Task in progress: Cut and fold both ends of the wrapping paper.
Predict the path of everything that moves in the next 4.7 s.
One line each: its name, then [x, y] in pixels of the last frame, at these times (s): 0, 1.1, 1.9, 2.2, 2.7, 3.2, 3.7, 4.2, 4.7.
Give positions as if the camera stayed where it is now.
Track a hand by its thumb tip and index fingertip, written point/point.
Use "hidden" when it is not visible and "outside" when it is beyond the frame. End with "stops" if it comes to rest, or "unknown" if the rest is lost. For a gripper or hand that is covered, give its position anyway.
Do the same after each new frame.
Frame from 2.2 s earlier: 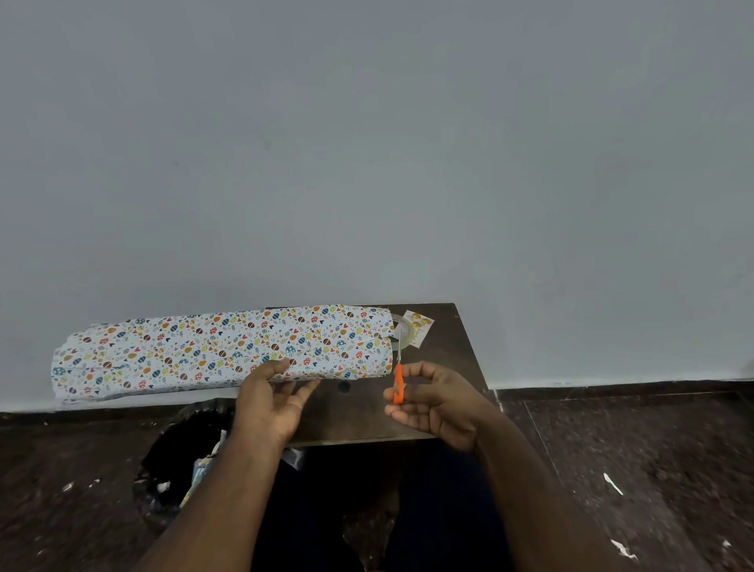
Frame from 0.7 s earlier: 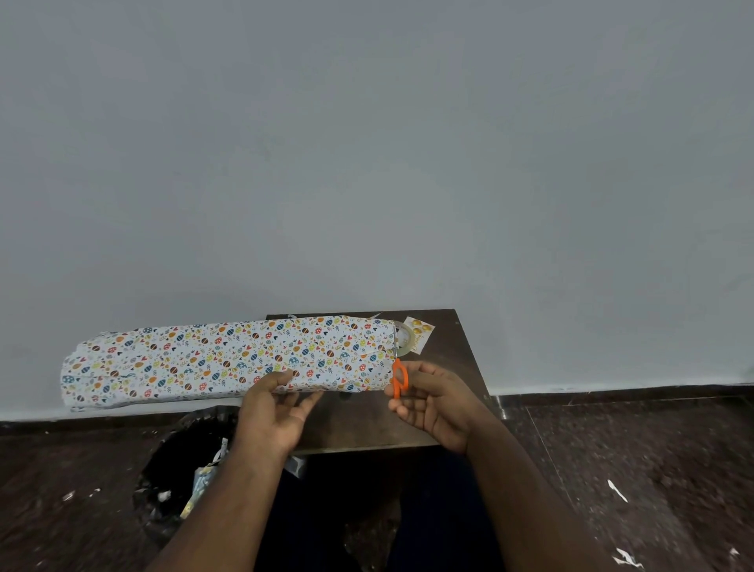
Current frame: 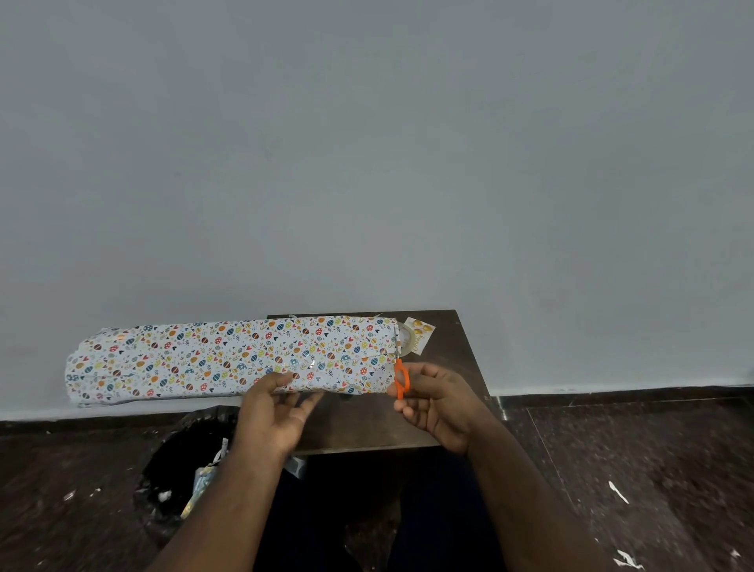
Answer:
long gift wrapped in patterned paper: [232, 357] [235, 355] [235, 355] [237, 354] [236, 354] [233, 349] [229, 344] [232, 344] [245, 337]
orange-handled scissors: [399, 367] [403, 360] [404, 359] [407, 357] [409, 359] [405, 366] [436, 363] [430, 328] [358, 306]
left hand: [298, 381]/[292, 370] [299, 384]/[293, 368] [299, 385]/[292, 371] [300, 386]/[287, 379] [300, 388]/[285, 381] [298, 385]/[283, 379] [300, 380]/[289, 370] [308, 385]/[296, 377] [326, 387]/[318, 382]
right hand: [397, 378]/[391, 376] [399, 369]/[396, 371] [401, 368]/[400, 370] [404, 365]/[402, 367] [408, 367]/[406, 369] [400, 384]/[396, 370] [441, 354]/[423, 374] [400, 339]/[396, 328] [346, 351]/[351, 324]

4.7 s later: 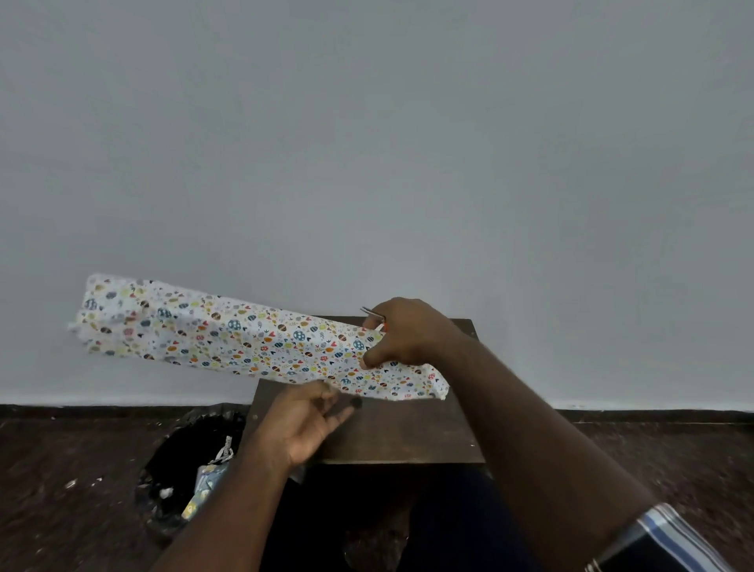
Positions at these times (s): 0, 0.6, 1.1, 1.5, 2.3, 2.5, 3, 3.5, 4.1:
long gift wrapped in patterned paper: [259, 342] [276, 359] [277, 353] [276, 342] stops
orange-handled scissors: [377, 315] [427, 350] [468, 379] [447, 393] [446, 393] [448, 389] [450, 381] stops
left hand: [339, 396]/[332, 392] [351, 362]/[359, 322] [342, 360]/[348, 318] [337, 350]/[343, 310] [334, 353]/[339, 311] [334, 354]/[342, 313] [335, 361]/[344, 318] [331, 362]/[342, 320] [324, 372]/[339, 331]
right hand: [363, 361]/[369, 333] [367, 366]/[372, 338] [461, 395]/[451, 371] [443, 418]/[442, 399] [443, 416]/[438, 403] [445, 410]/[438, 395] [449, 398]/[440, 386] stops

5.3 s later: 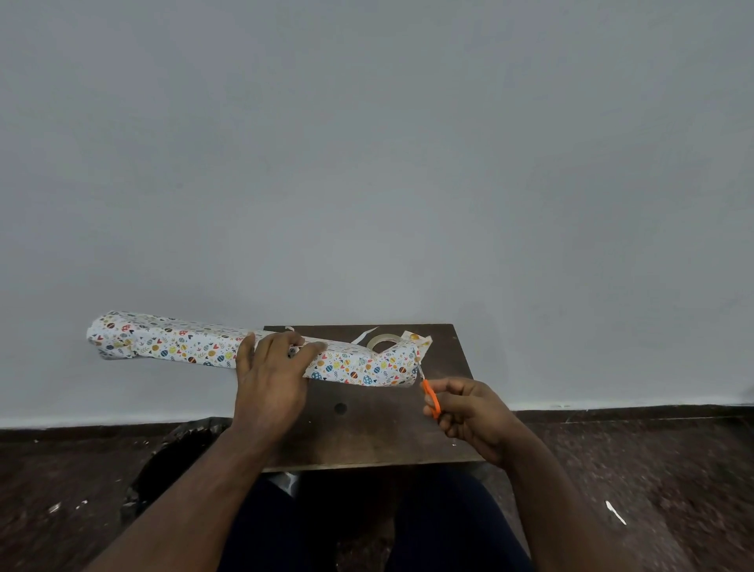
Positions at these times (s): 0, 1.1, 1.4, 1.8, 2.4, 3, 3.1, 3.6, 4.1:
long gift wrapped in patterned paper: [253, 349] [282, 375] [284, 380] [293, 375] [276, 342] [253, 346] [246, 346] [234, 340] [234, 335]
orange-handled scissors: [426, 387] [428, 400] [431, 409] [426, 416] [415, 404] [418, 402] [422, 395] [405, 394] [404, 391]
left hand: [287, 387]/[312, 347] [310, 401]/[327, 368] [331, 400]/[330, 372] [328, 364]/[328, 380] [311, 347]/[240, 354] [304, 349]/[278, 358] [299, 346]/[270, 358] [298, 342]/[254, 359] [300, 342]/[252, 355]
right hand: [428, 399]/[420, 395] [426, 412]/[419, 405] [432, 425]/[425, 420] [427, 431]/[419, 425] [412, 428]/[408, 406] [423, 421]/[409, 402] [425, 413]/[412, 395] [407, 412]/[397, 394] [403, 411]/[396, 392]

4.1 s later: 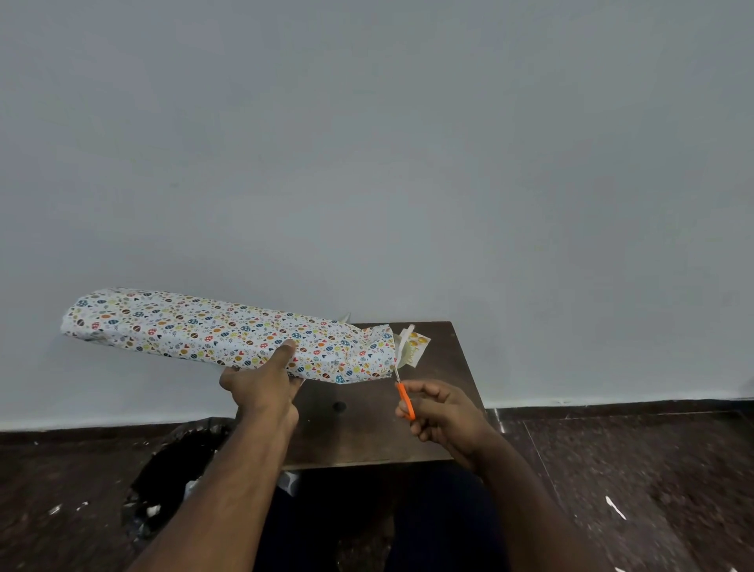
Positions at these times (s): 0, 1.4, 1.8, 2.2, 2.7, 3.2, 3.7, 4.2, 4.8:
left hand: [298, 341]/[250, 355] [296, 351]/[252, 367] stops

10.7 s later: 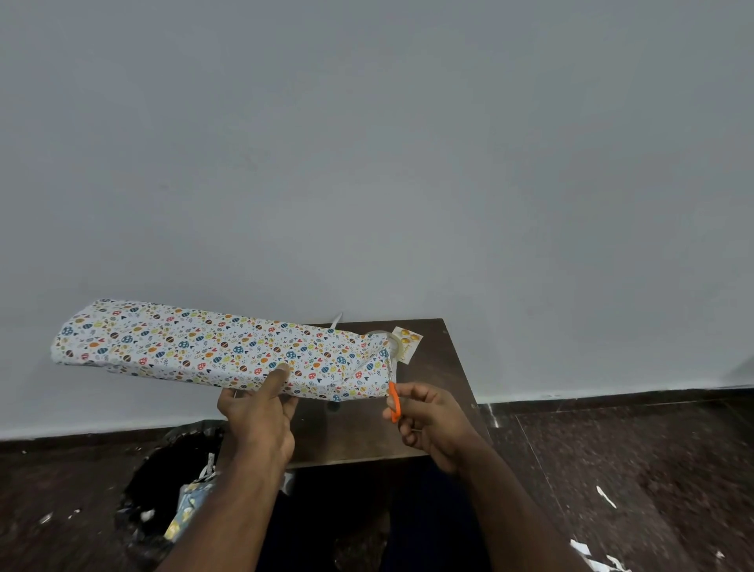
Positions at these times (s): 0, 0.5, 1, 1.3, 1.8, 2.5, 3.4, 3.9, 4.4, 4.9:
orange-handled scissors: [394, 389] [394, 387] [395, 387] [395, 385] [393, 386] [392, 382] [391, 378] stops
right hand: [388, 402]/[383, 397] [389, 397]/[383, 395] [390, 402]/[384, 394] [391, 395]/[384, 393] [388, 396]/[383, 395] [385, 391]/[381, 391] [384, 387]/[381, 387] [383, 387]/[380, 387] [381, 388]/[377, 385] [387, 373]/[383, 382]

